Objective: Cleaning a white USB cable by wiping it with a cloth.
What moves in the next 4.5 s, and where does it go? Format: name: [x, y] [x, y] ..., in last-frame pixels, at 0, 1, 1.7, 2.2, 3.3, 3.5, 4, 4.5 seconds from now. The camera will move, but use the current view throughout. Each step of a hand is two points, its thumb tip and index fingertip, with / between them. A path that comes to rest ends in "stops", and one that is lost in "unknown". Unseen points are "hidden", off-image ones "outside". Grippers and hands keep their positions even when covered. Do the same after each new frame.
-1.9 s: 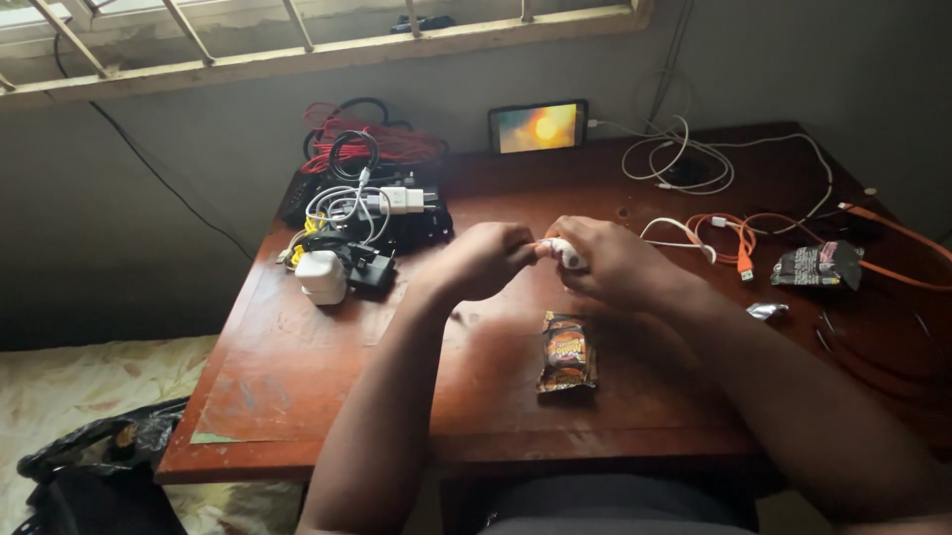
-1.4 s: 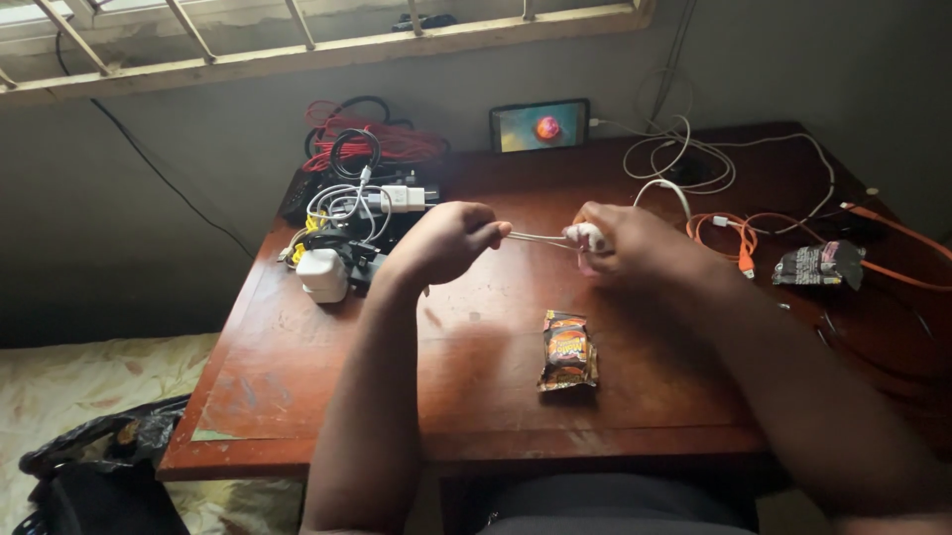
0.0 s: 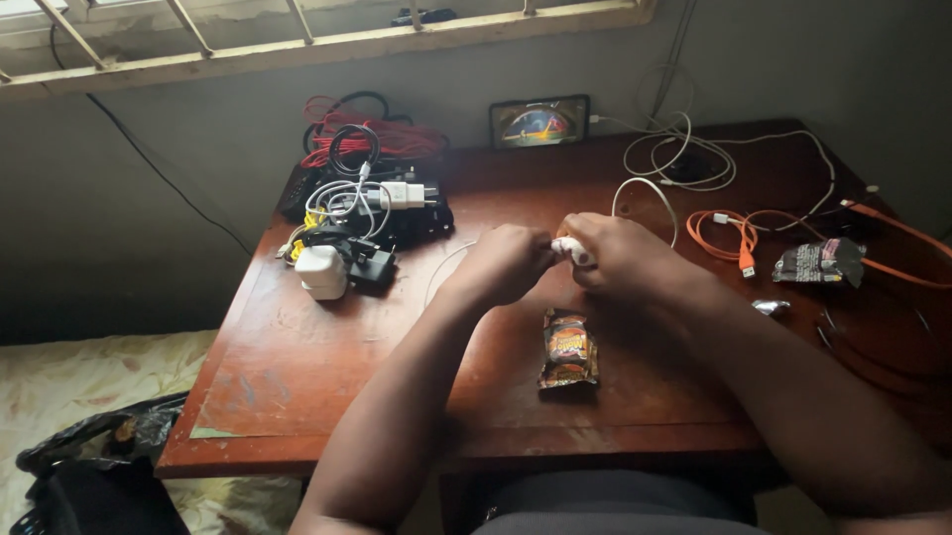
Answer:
white USB cable: [556, 247] [557, 243] [555, 245] [555, 247] [562, 272] [565, 282] [555, 278] [558, 267]
pink and white cloth: [573, 251] [608, 206] [578, 238] [592, 243] [670, 239] stops
orange and brown snack packet: [568, 351] [568, 351] [568, 351] [568, 351] [570, 345] [570, 349] [570, 344] [576, 323]
left hand: [559, 254]/[547, 256] [535, 236]/[519, 248] [543, 242]/[528, 250] [546, 258]/[534, 257] [531, 297]/[527, 291] [546, 344]/[517, 330] [532, 341]/[528, 322] [557, 320]/[536, 306]
right hand: [576, 263]/[570, 242] [601, 219]/[618, 170] [571, 250]/[567, 212] [587, 250]/[576, 213] [587, 326]/[593, 319] [581, 329]/[590, 327] [569, 317]/[565, 317] [577, 298]/[576, 285]

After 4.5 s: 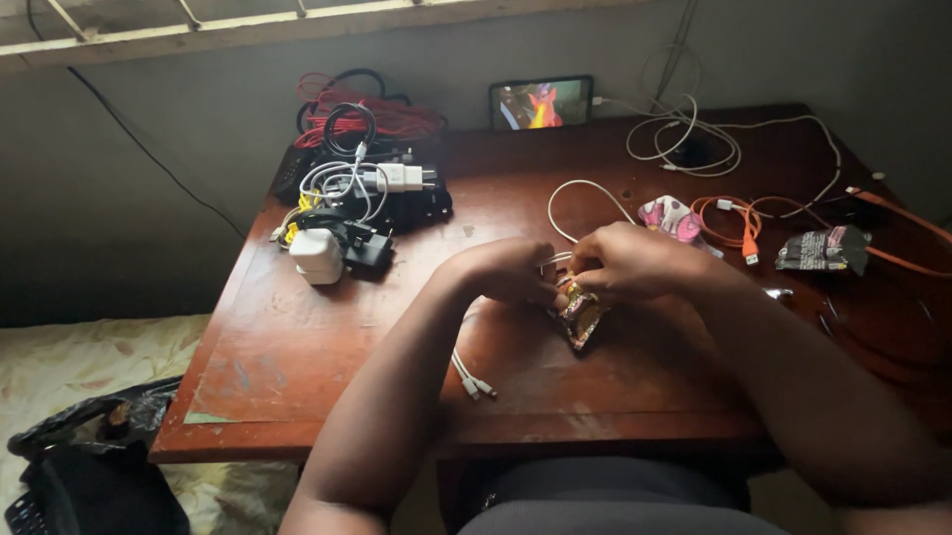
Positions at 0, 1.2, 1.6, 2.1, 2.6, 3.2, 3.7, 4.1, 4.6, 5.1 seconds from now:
white USB cable: [559, 256] [563, 246] [566, 245] [562, 239] [565, 236] [479, 323] [560, 205] [552, 203] [459, 235] [564, 194]
pink and white cloth: [672, 221] [672, 221] [672, 221] [672, 221] [684, 253] [572, 252] [602, 222] [609, 214] [581, 214] [586, 226]
left hand: [558, 309]/[536, 295] [541, 260]/[529, 261] [541, 260]/[526, 262] [540, 253]/[523, 256] [550, 236]/[526, 243] [564, 227]/[569, 220] [539, 204]/[532, 220] [523, 206]/[512, 216] [561, 228]/[559, 201] [566, 213]/[554, 218]
right hand: [579, 287]/[577, 274] [887, 523]/outside [874, 485]/[850, 514] [800, 31]/[764, 83] [661, 247]/[661, 210] [557, 243]/[559, 209] [599, 215]/[600, 192] [615, 215]/[612, 192] [590, 224]/[587, 203] [589, 220]/[589, 199]

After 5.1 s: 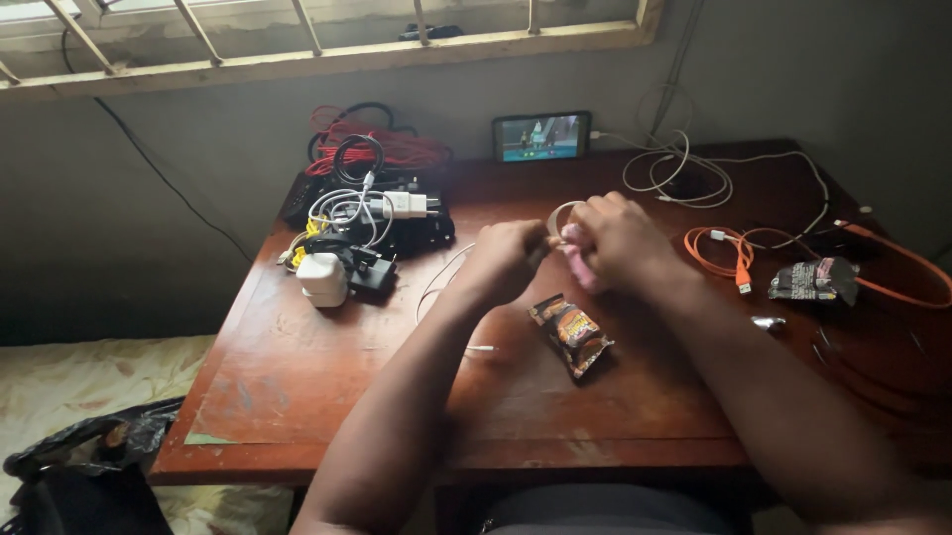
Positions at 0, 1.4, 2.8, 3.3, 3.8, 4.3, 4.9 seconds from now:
white USB cable: [553, 223] [532, 237] [530, 211] [528, 198] [528, 203] [525, 220] [529, 273]
pink and white cloth: [576, 254] [556, 245] [603, 236] [546, 260] [573, 221] [623, 184] [554, 250]
left hand: [555, 242]/[544, 246] [534, 211]/[529, 221] [518, 192]/[509, 211] [516, 191]/[526, 203] [505, 183]/[500, 207] [519, 216]/[504, 233] [544, 240]/[547, 243]
right hand: [578, 248]/[578, 228] [559, 238]/[567, 206] [604, 199]/[605, 164] [550, 259]/[545, 233] [591, 220]/[579, 197] [633, 183]/[647, 150] [556, 255]/[555, 221]

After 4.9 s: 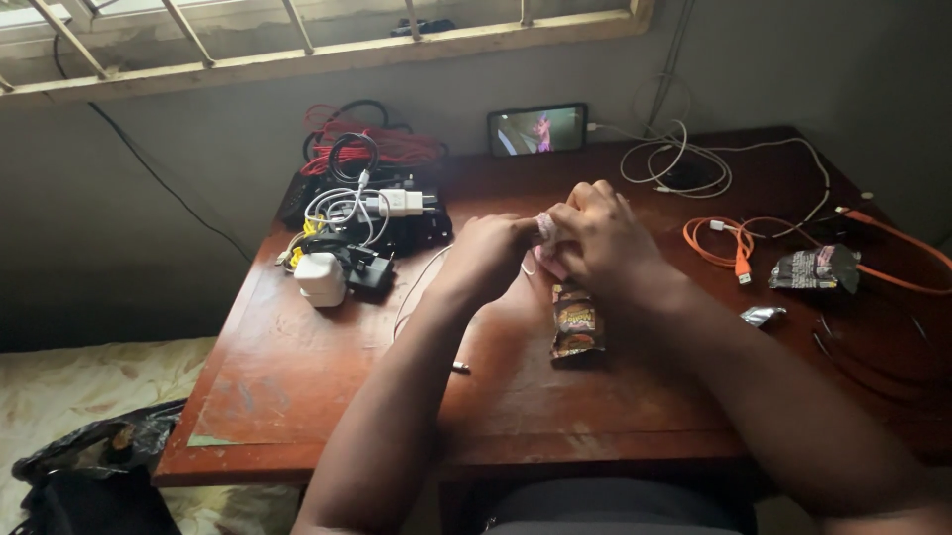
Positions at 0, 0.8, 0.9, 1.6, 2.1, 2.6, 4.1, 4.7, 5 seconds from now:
white USB cable: [524, 267] [526, 224] [526, 224] [536, 233] [558, 219] [563, 218] [530, 217] [533, 213] [409, 300]
pink and white cloth: [549, 244] [588, 220] [588, 215] [599, 216] [601, 221] [601, 217] [573, 244] [580, 231] [565, 228]
left hand: [538, 234]/[541, 237] [488, 220]/[499, 223] [487, 225]/[496, 228] [556, 276]/[544, 176] [568, 250]/[541, 227] [563, 227]/[549, 236] [525, 199]/[526, 211] [527, 207]/[523, 216] [544, 228]/[544, 233]
right hand: [551, 249]/[549, 215] [588, 223]/[586, 201] [589, 219]/[585, 203] [603, 196]/[598, 183] [601, 206]/[596, 194] [600, 206]/[597, 189] [569, 246]/[552, 209] [582, 225]/[573, 203] [587, 224]/[562, 197]

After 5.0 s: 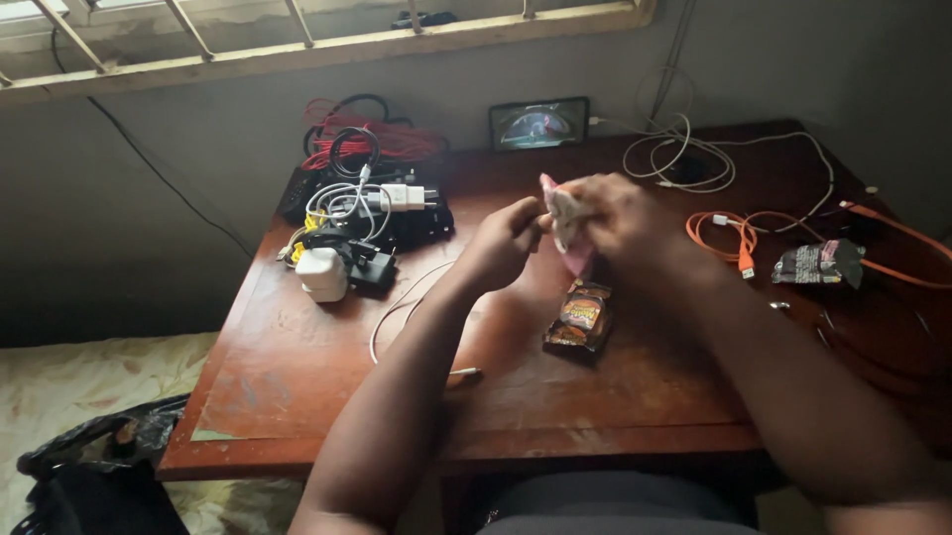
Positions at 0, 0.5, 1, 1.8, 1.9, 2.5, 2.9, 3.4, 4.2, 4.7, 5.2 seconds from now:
white USB cable: [409, 297] [548, 213] [528, 212] [530, 215] [533, 216] [536, 217] [542, 214] [557, 223] [556, 219] [550, 199] [544, 176]
pink and white cloth: [567, 223] [585, 209] [562, 225] [528, 248] [537, 242] [568, 208] [622, 252] stops
left hand: [545, 223]/[545, 228] [536, 205]/[533, 223] [523, 193]/[529, 199] [532, 197]/[540, 207] [530, 195]/[538, 208] [537, 197]/[542, 207] [551, 213]/[541, 221] [564, 237]/[550, 233] [567, 234]/[550, 229] [566, 208]/[549, 190] [504, 182]/[497, 187]
right hand: [588, 219]/[563, 192] [595, 211]/[593, 177] [576, 241]/[567, 219] [566, 254]/[552, 227] [570, 255]/[556, 227] [608, 224]/[597, 197] [568, 250]/[561, 215] [567, 254]/[563, 230] [567, 250]/[567, 232] [559, 251]/[558, 242] [611, 178]/[605, 186]

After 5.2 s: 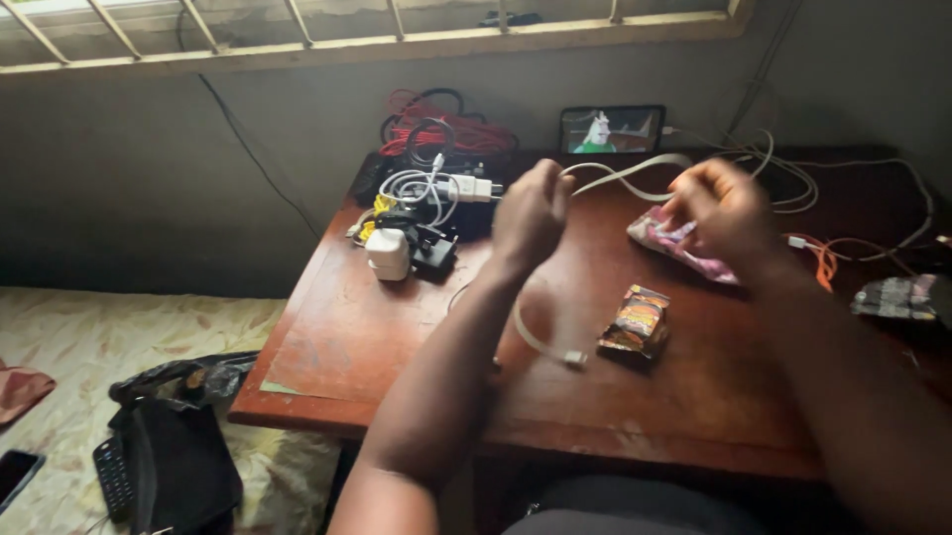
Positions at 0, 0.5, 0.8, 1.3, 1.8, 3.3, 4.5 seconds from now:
white USB cable: [610, 175] [623, 187] [594, 217] [578, 253] [578, 254] [636, 184] [598, 210]
left hand: [570, 177]/[561, 182] [579, 216]/[572, 229] [556, 225]/[544, 224] [544, 254]/[526, 248] [546, 254]/[527, 248] [560, 221]/[549, 221] [524, 157]/[535, 155]
right hand: [678, 183]/[672, 191] [749, 157]/[740, 166] [696, 206]/[706, 170] [596, 194]/[607, 193] [601, 186]/[609, 184] [799, 152]/[797, 162] [658, 229]/[642, 253]

